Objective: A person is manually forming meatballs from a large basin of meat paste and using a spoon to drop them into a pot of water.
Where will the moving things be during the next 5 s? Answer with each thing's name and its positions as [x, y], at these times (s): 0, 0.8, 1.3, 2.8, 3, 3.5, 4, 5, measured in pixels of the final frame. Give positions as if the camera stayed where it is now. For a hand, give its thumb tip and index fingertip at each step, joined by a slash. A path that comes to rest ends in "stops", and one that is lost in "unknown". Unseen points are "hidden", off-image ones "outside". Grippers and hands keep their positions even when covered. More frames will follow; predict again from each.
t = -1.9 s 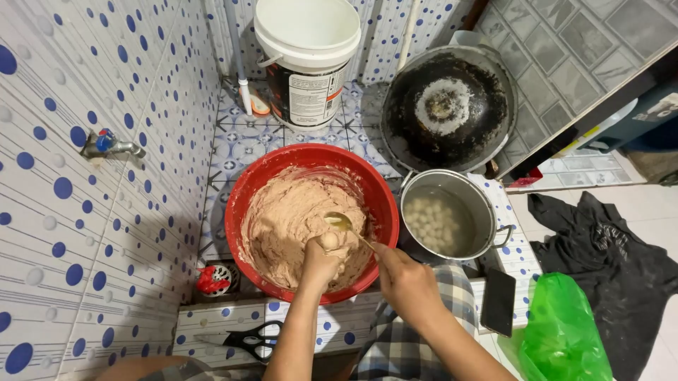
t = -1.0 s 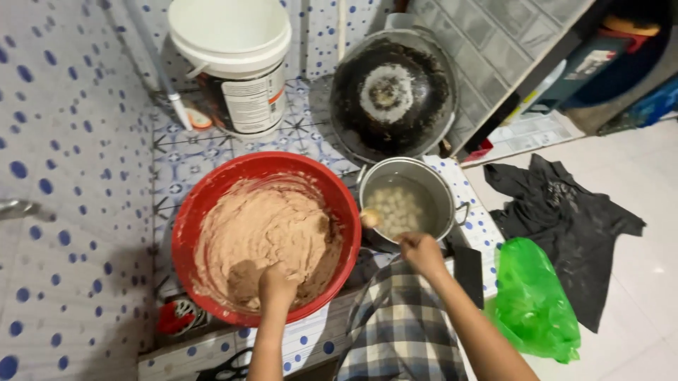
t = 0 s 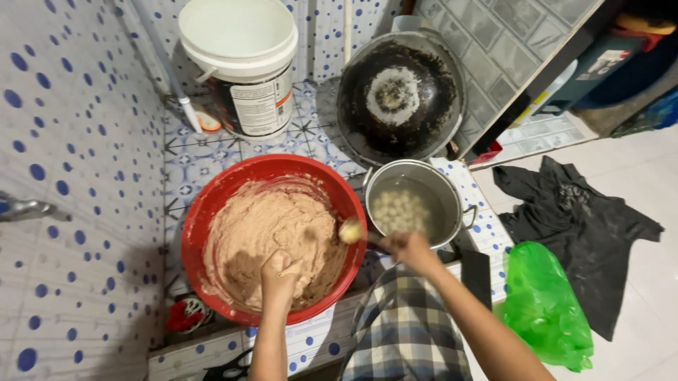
gold metal spoon: [363, 235] [309, 281] [300, 279] [335, 250] [335, 249] [336, 250] [336, 251] [337, 241]
left hand: [298, 265]/[286, 269] [247, 265]/[259, 260] [269, 266]/[270, 258] [315, 263]/[303, 272] [321, 265]/[314, 267] [322, 265]/[311, 261] [309, 261]/[310, 262] [328, 259]/[319, 252]
right hand: [391, 250]/[384, 244] [343, 294]/[329, 279] [335, 295]/[323, 277] [352, 269]/[348, 264] [353, 268]/[348, 264] [354, 269]/[349, 264] [354, 269]/[349, 265] [361, 264]/[354, 256]

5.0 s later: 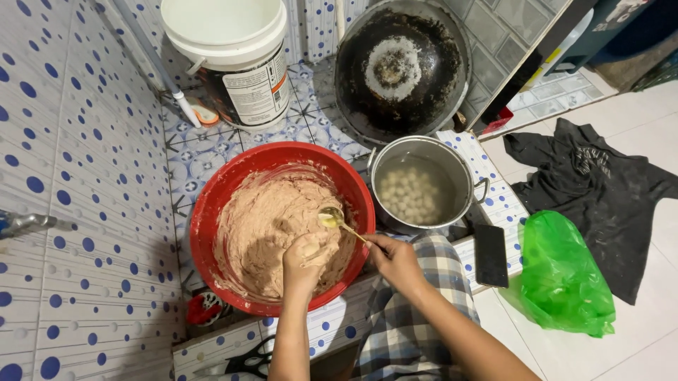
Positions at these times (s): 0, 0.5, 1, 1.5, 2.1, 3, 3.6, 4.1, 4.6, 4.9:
gold metal spoon: [343, 225] [320, 247] [332, 263] [421, 200] [418, 197] [401, 189] stops
left hand: [335, 245]/[326, 238] [322, 256]/[321, 251] [322, 266]/[305, 265] [309, 277]/[311, 270] [292, 262]/[286, 262] [309, 284]/[305, 278] [301, 281]/[291, 262] [239, 211]/[253, 217] [265, 228]/[263, 226] [279, 225]/[267, 220]
right hand: [369, 248]/[362, 240] [360, 268]/[349, 248] [361, 272]/[354, 272] [438, 211]/[434, 209] [438, 208]/[432, 206] [414, 211]/[410, 202] [418, 211]/[414, 203] [418, 223]/[413, 211] stops

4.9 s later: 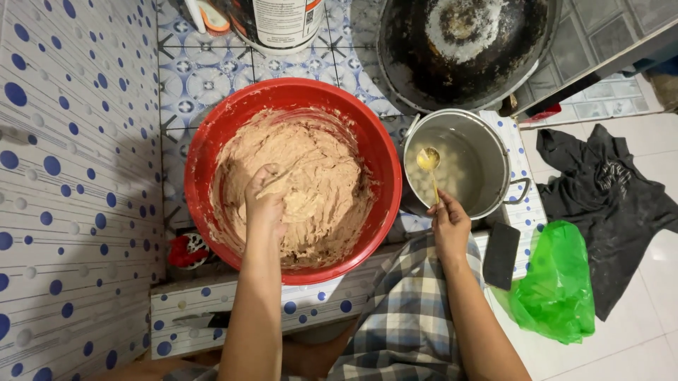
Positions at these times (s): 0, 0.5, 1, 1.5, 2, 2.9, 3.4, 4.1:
gold metal spoon: [432, 174] [431, 173] [429, 175] [428, 175] [428, 176] [428, 176] [426, 175] [351, 185]
pale meatball: hidden hidden [310, 191] [315, 191] [317, 191] [320, 189] [320, 190] [324, 194]
left hand: [289, 179]/[276, 170] [313, 178]/[321, 186] [331, 201]/[325, 199] [341, 198]/[334, 191] [323, 182]/[330, 194] [343, 190]/[339, 191] [334, 193]/[334, 190] [347, 202]/[344, 197]
right hand: [442, 205]/[438, 191] [440, 206]/[437, 192] [439, 207]/[436, 192] [440, 206]/[436, 192] [439, 206]/[434, 193] [439, 207]/[435, 192] [440, 208]/[435, 194] [390, 217]/[379, 205]

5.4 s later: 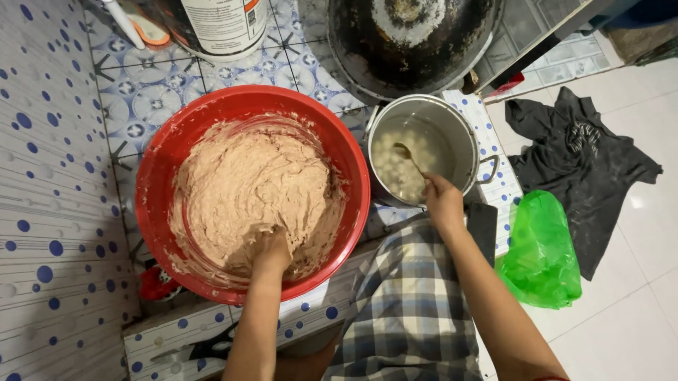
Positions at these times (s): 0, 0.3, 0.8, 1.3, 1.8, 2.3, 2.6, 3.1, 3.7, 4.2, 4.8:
gold metal spoon: [411, 161] [396, 174] [397, 175] [403, 175] [401, 174] [403, 174] [401, 174] [398, 174] [397, 174] [396, 175] [331, 215]
pale meatball: hidden hidden hidden hidden hidden hidden [280, 222] [293, 226] stops
left hand: [286, 256]/[281, 235] [289, 253]/[290, 242] [270, 240]/[267, 225] [187, 206]/[215, 218] [289, 225]/[248, 205] [296, 219]/[297, 213] [307, 233]/[295, 233] [319, 224]/[307, 218] [311, 224]/[311, 226] [308, 233]/[303, 237] [317, 229]/[300, 215]
right hand: [430, 185]/[425, 178] [416, 203]/[409, 193] [414, 203]/[409, 192] [421, 204]/[414, 195] [419, 202]/[412, 193] [420, 202]/[413, 193] [418, 202]/[412, 193] [417, 203]/[410, 193] [415, 203]/[409, 193] [414, 204]/[408, 194] [372, 249]/[357, 233]

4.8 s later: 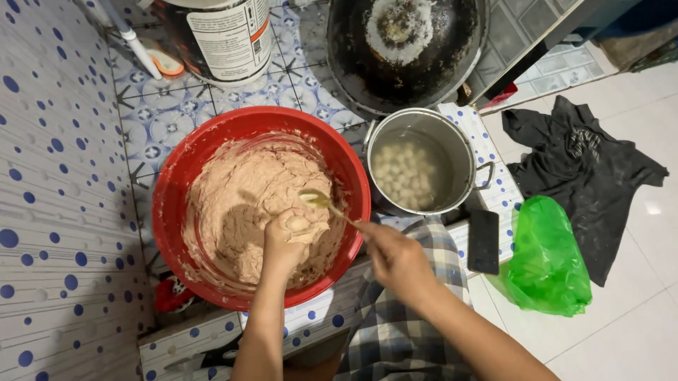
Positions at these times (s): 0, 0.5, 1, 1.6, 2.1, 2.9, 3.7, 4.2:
gold metal spoon: [331, 208] [312, 228] [353, 215] [429, 169] [490, 216] [424, 188] [356, 199] [358, 199]
pale meatball: [297, 223] [294, 225] [340, 204] hidden hidden hidden hidden hidden
left hand: [321, 228]/[305, 215] [309, 238]/[311, 227] [316, 237]/[303, 236] [293, 266]/[291, 255] [296, 269]/[290, 258] [296, 268]/[290, 245] [268, 232]/[262, 216] [283, 218]/[284, 211]
right hand: [368, 238]/[354, 224] [354, 258]/[338, 236] [384, 234]/[380, 239] [443, 187]/[437, 186] [489, 240]/[488, 243] [439, 222]/[425, 223] [376, 224]/[372, 232] [376, 224]/[372, 231]

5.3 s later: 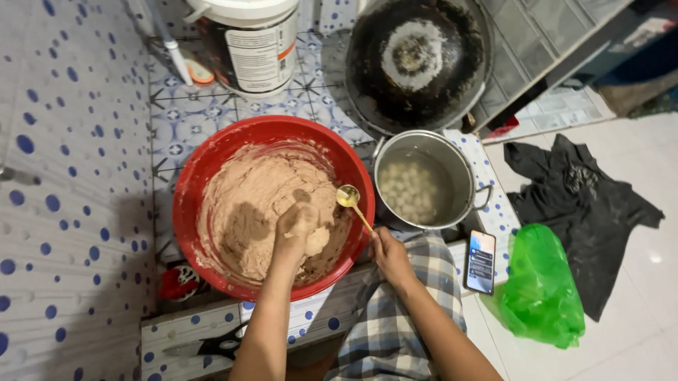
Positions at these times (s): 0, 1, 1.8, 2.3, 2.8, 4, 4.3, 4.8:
gold metal spoon: [356, 208] [356, 207] [336, 199] [316, 210] [335, 228] [343, 242] [332, 247] [330, 240]
pale meatball: hidden hidden [303, 211] [302, 212] [320, 220] hidden hidden hidden
left hand: [313, 208]/[317, 213] [330, 216]/[320, 212] [326, 217]/[317, 204] [317, 221]/[319, 212] [317, 234]/[313, 230] [312, 218]/[303, 217] [320, 219]/[316, 210] [286, 219]/[278, 217]
right hand: [375, 235]/[370, 242] [374, 232]/[369, 242] [368, 228]/[363, 226] [349, 237]/[343, 226] [366, 242]/[362, 245] [370, 253]/[365, 253] [355, 255]/[349, 257] [356, 254]/[351, 253]

